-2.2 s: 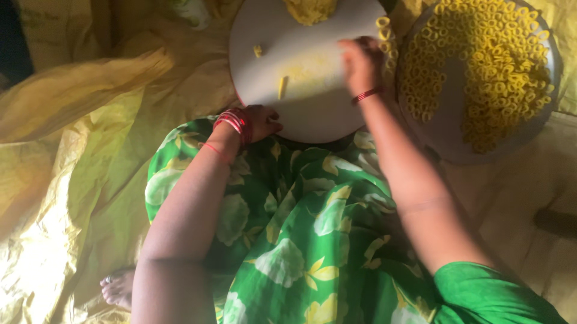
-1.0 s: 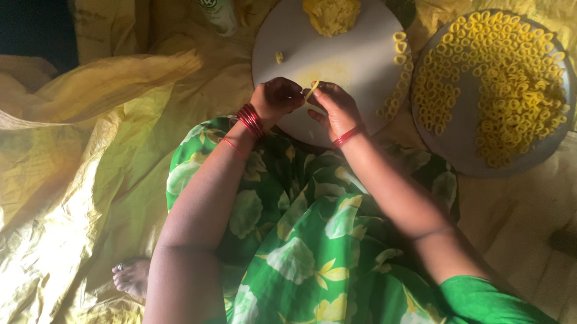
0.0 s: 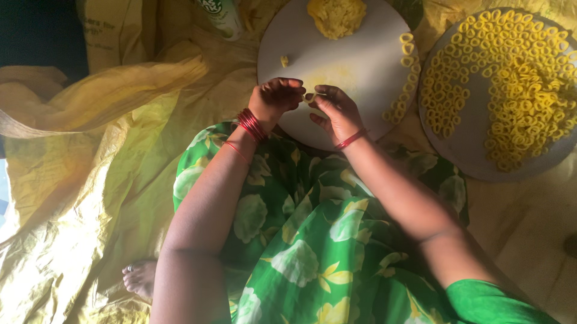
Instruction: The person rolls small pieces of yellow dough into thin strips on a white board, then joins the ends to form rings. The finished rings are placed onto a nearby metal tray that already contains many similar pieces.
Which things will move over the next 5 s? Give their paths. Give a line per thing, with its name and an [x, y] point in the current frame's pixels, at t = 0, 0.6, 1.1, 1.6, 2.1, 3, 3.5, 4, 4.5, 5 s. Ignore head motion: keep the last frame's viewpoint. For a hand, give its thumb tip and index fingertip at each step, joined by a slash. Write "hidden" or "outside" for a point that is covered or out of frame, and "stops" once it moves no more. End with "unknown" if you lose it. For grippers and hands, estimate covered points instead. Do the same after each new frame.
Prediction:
yellow dough strip shaped into a ring: [310, 98] [307, 99] [309, 100] [308, 98] [311, 97] [309, 97] [323, 88] [414, 96] [430, 83] [427, 109]
left hand: [296, 96]/[298, 87] [302, 103]/[302, 86] [301, 101]/[299, 85] [298, 97]/[299, 88] [299, 94]/[300, 89] [301, 96]/[298, 85] [295, 89]/[298, 88] [298, 135]/[296, 124] stops
right hand: [319, 98]/[319, 90] [314, 102]/[310, 98] [317, 96]/[314, 91] [318, 98]/[315, 95] [323, 95]/[314, 92] [317, 105]/[315, 87] [337, 88]/[335, 75] [424, 94]/[428, 84] [439, 85]/[447, 76] [434, 109]/[443, 101]

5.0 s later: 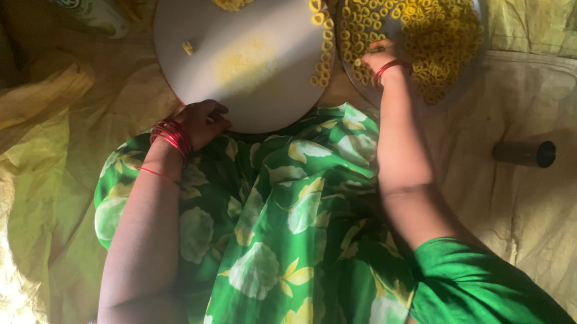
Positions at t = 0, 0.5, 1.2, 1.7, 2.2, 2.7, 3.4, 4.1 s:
yellow dough ring: [328, 35] [328, 35] [328, 35] [328, 35] [335, 44] [342, 52] [386, 36] hidden
left hand: [227, 125]/[223, 111] [228, 125]/[224, 111] [227, 122]/[223, 110] [226, 118]/[223, 115] [230, 119]/[222, 116] [149, 114]/[148, 118] [153, 128]/[147, 144] [153, 128]/[151, 141]
right hand: [366, 61]/[373, 50] [354, 64]/[359, 51] [361, 62]/[365, 51] [354, 52]/[358, 44] [333, 46]/[333, 41] [329, 52]/[334, 48] [388, 25]/[384, 29] [418, 25]/[391, 34]

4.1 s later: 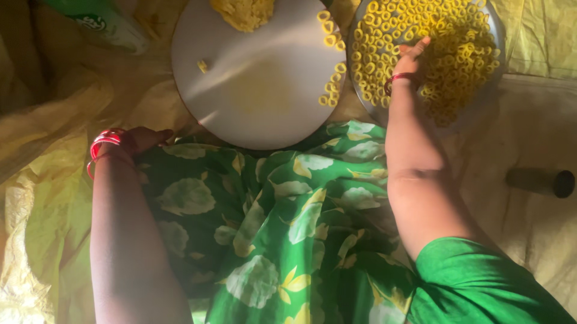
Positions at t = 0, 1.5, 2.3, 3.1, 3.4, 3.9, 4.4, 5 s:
yellow dough ring: [340, 46] [340, 46] [340, 46] [337, 49] [363, 40] [393, 56] hidden hidden
yellow dough ring: [330, 40] [330, 40] [330, 40] [330, 40] [330, 40] [330, 40] [327, 44] [373, 32]
right hand: [427, 39]/[401, 48] [340, 69]/[346, 65] [402, 66]/[406, 68] [336, 49]/[342, 49] [365, 40]/[369, 38] [392, 52]/[393, 51] [326, 47]/[331, 37] [374, 30]/[380, 26]

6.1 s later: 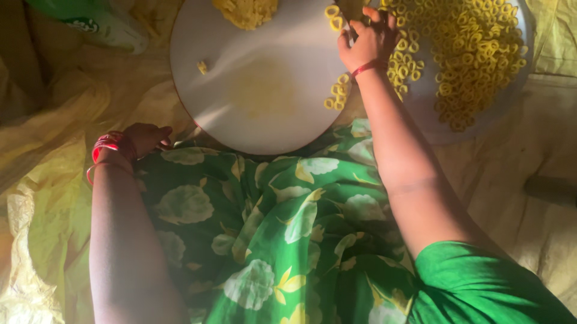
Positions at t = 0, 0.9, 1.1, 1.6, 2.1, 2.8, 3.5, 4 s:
small yellow dough ring: [345, 34] [405, 27] [431, 35] hidden hidden hidden hidden hidden
yellow dough ring: [336, 23] [336, 23] [336, 23] [336, 23] [339, 23] [429, 39] hidden hidden
right hand: [343, 33]/[351, 25] [402, 25]/[410, 19] [431, 33]/[437, 33] [369, 19]/[371, 10] [346, 16]/[349, 16] [428, 35]/[433, 39] [363, 20]/[363, 18] [339, 10]/[345, 11]

